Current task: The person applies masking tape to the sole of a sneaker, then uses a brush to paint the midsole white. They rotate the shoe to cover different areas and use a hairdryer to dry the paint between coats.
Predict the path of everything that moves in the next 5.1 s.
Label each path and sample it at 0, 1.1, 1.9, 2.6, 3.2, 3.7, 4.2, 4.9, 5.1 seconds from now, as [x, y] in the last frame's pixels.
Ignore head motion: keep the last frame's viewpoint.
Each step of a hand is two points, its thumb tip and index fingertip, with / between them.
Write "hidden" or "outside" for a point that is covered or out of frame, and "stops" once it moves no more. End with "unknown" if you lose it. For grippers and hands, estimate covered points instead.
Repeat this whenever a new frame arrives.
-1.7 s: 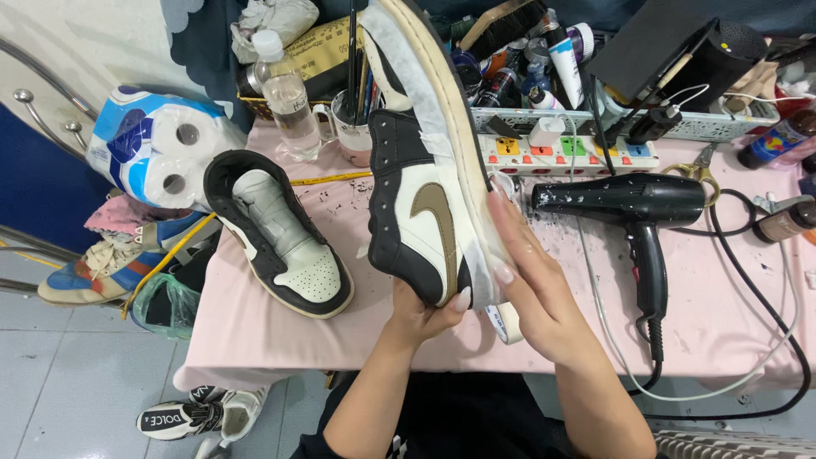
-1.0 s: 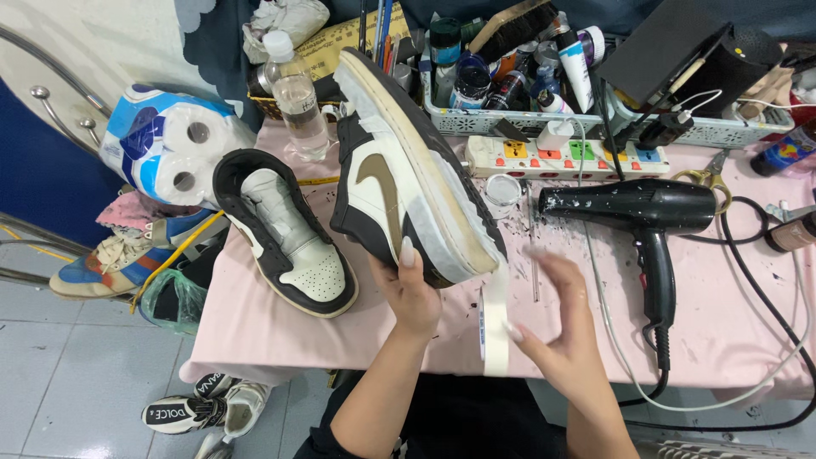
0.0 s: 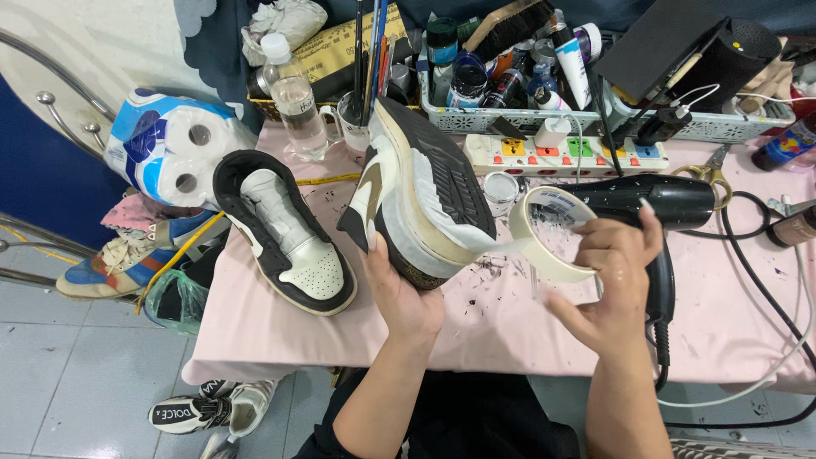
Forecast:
black and white sneaker with brown swoosh and taped sole: [418, 191] [405, 195] [476, 198] [491, 207] [476, 245] [466, 261] [445, 254] stops
roll of masking tape: [557, 235] [546, 235] [556, 217] [545, 214] [512, 218] [446, 228] [429, 227] [473, 222] [483, 217]
left hand: [372, 240]/[376, 208] [355, 250]/[374, 211] [392, 224]/[429, 202] [407, 236]/[439, 216] [409, 263]/[439, 243] [403, 294]/[429, 281] [398, 291]/[355, 240] [421, 283]/[395, 244] [421, 283]/[395, 244]
right hand: [541, 286]/[580, 268] [535, 280]/[564, 275] [534, 265]/[575, 255] [547, 262]/[601, 251] [478, 246]/[497, 248] [428, 256]/[439, 242] [412, 251]/[418, 237] [438, 240]/[437, 235] [446, 239]/[446, 223]

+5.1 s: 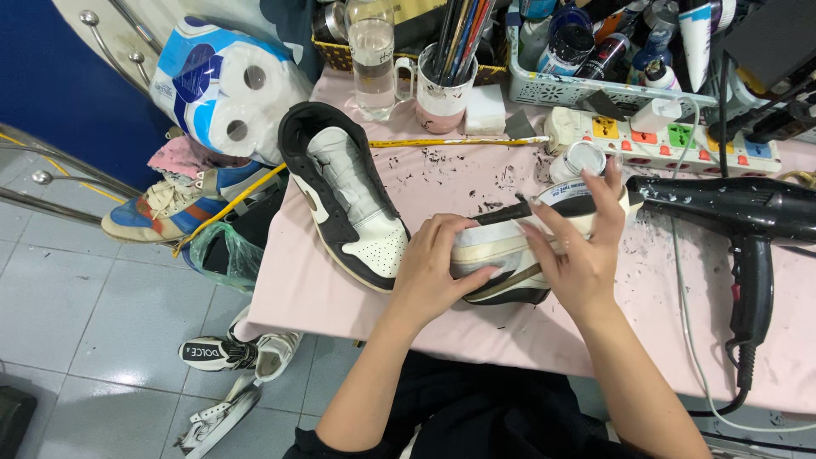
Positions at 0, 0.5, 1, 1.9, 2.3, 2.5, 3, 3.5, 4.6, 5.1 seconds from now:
roll of masking tape: [580, 208] [616, 200] [631, 199] [638, 202] [627, 197] [621, 198] [622, 201] [621, 203] [656, 190] [658, 196]
left hand: [494, 272]/[470, 225] [493, 268]/[468, 225] [491, 269]/[467, 224] [493, 270]/[468, 219] [496, 274]/[494, 226] [494, 275]/[503, 233] [490, 274]/[506, 236] [511, 252]/[509, 197] [530, 246]/[522, 206] [531, 223]/[518, 209]
right hand: [528, 226]/[534, 210] [574, 212]/[573, 189] [568, 215]/[576, 211] [556, 222]/[582, 215] [550, 216]/[573, 208] [546, 216]/[569, 209] [552, 219]/[569, 213] [551, 218]/[569, 213] [600, 201]/[619, 190] [593, 198]/[610, 200]

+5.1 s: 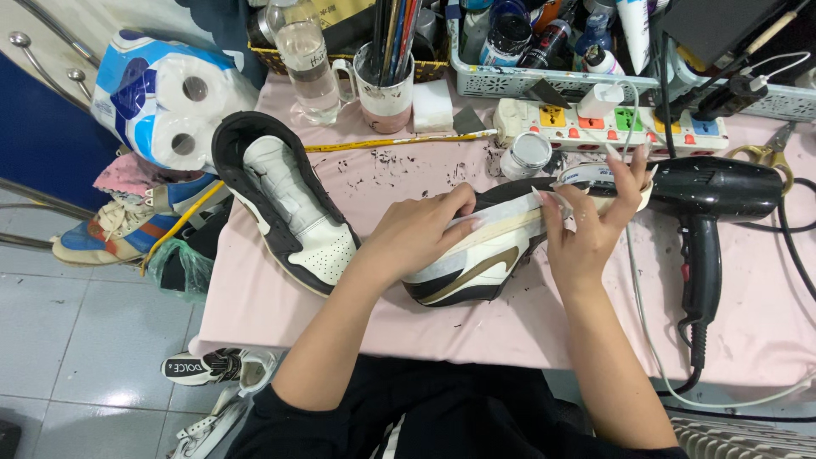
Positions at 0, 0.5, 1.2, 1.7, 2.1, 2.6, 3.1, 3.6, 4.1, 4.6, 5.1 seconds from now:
roll of masking tape: [603, 186] [605, 187] [615, 190] [615, 187] [611, 187] [612, 189] [615, 187] [619, 183] [641, 167] [631, 172] [634, 171]
left hand: [476, 224]/[464, 210] [474, 221]/[464, 212] [469, 216]/[460, 209] [465, 228]/[459, 204] [474, 224]/[487, 197] [503, 215]/[496, 198] [504, 221]/[499, 188] [503, 221]/[505, 198] [506, 222]/[506, 199] [507, 222]/[507, 197] [522, 221]/[522, 188]
right hand: [542, 192]/[557, 193] [544, 195]/[557, 193] [543, 196]/[560, 194] [543, 192]/[560, 188] [544, 189]/[559, 184] [540, 193]/[556, 188] [560, 196]/[564, 189] [606, 184]/[605, 159] [588, 187]/[588, 174] [583, 182]/[587, 176] [582, 182]/[582, 175]

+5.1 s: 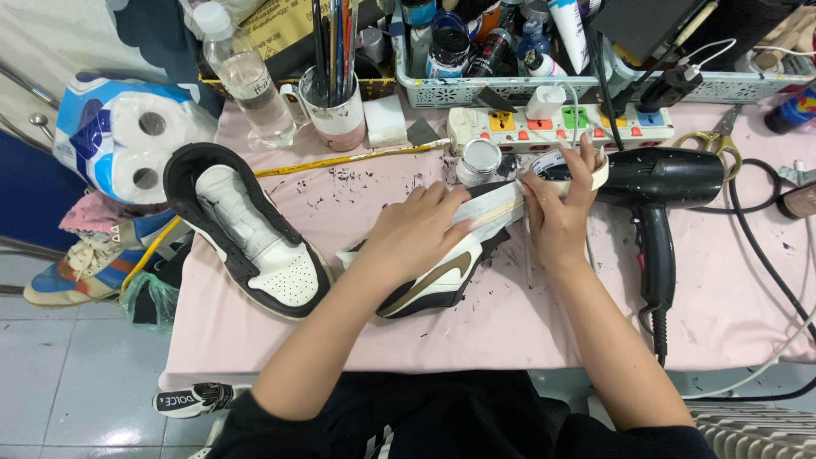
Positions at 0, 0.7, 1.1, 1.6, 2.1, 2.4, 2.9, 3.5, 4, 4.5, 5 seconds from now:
roll of masking tape: [569, 170] [579, 176] [579, 181] [598, 225] [590, 225] [579, 225] [585, 235] stops
left hand: [465, 228]/[463, 195] [511, 185]/[506, 172] [513, 188]/[503, 183] [511, 188]/[502, 182] [509, 215]/[503, 193] [485, 228]/[499, 195] [482, 230]/[496, 189] [481, 217]/[492, 190] [482, 221]/[495, 195] [480, 222]/[494, 196] [474, 243]/[484, 190]
right hand: [524, 184]/[522, 178] [524, 190]/[525, 188] [525, 197]/[531, 201] [584, 249]/[572, 223] [555, 247]/[589, 200] [556, 241]/[610, 176] [518, 207]/[515, 195] [518, 204]/[519, 200] [517, 204]/[518, 200] [513, 205]/[514, 200] [520, 204]/[520, 199]

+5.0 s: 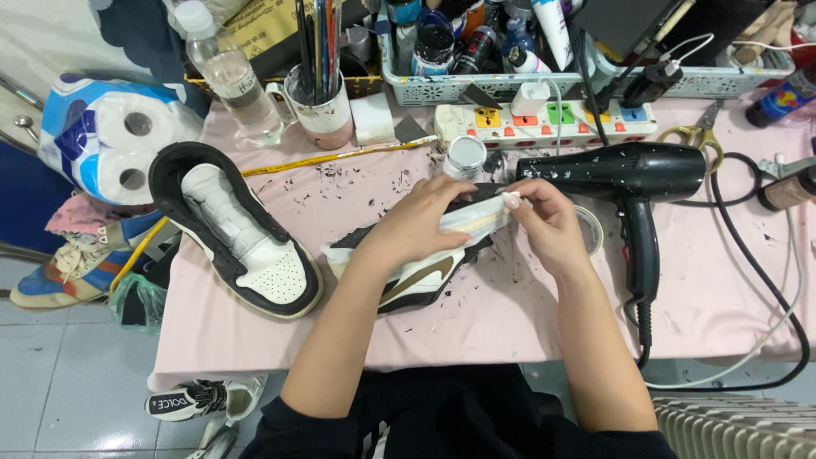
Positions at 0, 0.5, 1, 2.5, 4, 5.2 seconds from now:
left hand: [464, 241]/[474, 188] [464, 241]/[459, 193] [463, 239]/[461, 195] [464, 224]/[461, 199] [379, 271]/[357, 256] [364, 260]/[353, 224]
right hand: [509, 201]/[509, 196] [507, 206]/[514, 199] [502, 205]/[511, 200] [503, 201]/[514, 174] [448, 246]/[439, 226] [416, 287]/[404, 239]

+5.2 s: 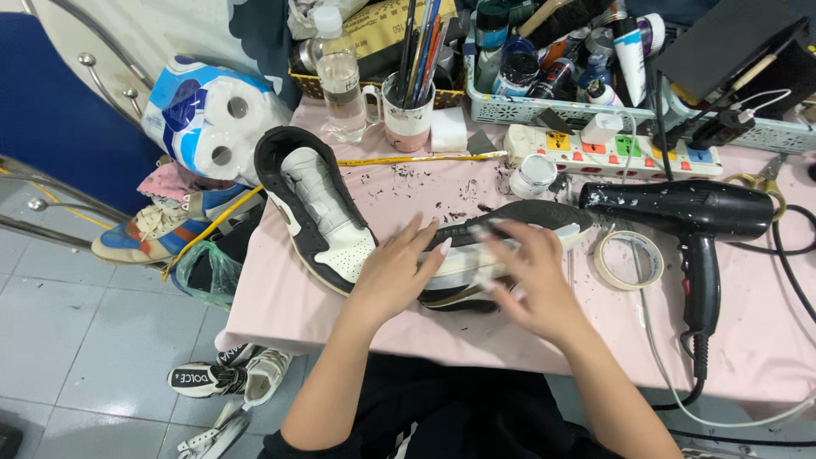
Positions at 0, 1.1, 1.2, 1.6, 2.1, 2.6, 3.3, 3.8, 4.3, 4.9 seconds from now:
black and white sneaker with brown swoosh and taped sole: [487, 255] [500, 256] [498, 255] [498, 245] [547, 233] [542, 242] [515, 246] [510, 190] [505, 194] [499, 194]
left hand: [442, 251]/[432, 218] [508, 258]/[454, 234] [508, 259]/[458, 228] [503, 240]/[461, 224] [501, 234]/[502, 217] [525, 205]/[526, 208] [458, 189]/[509, 194] [399, 179]/[452, 147] [416, 210]/[464, 176] [446, 168]/[502, 169]
right hand: [490, 282]/[487, 236] [533, 257]/[537, 230] [529, 263]/[532, 233] [617, 245]/[604, 210] [615, 227]/[575, 202] [586, 220]/[553, 212] [613, 243]/[600, 182] [602, 286]/[594, 203] [604, 254]/[576, 203] [499, 308]/[493, 315]

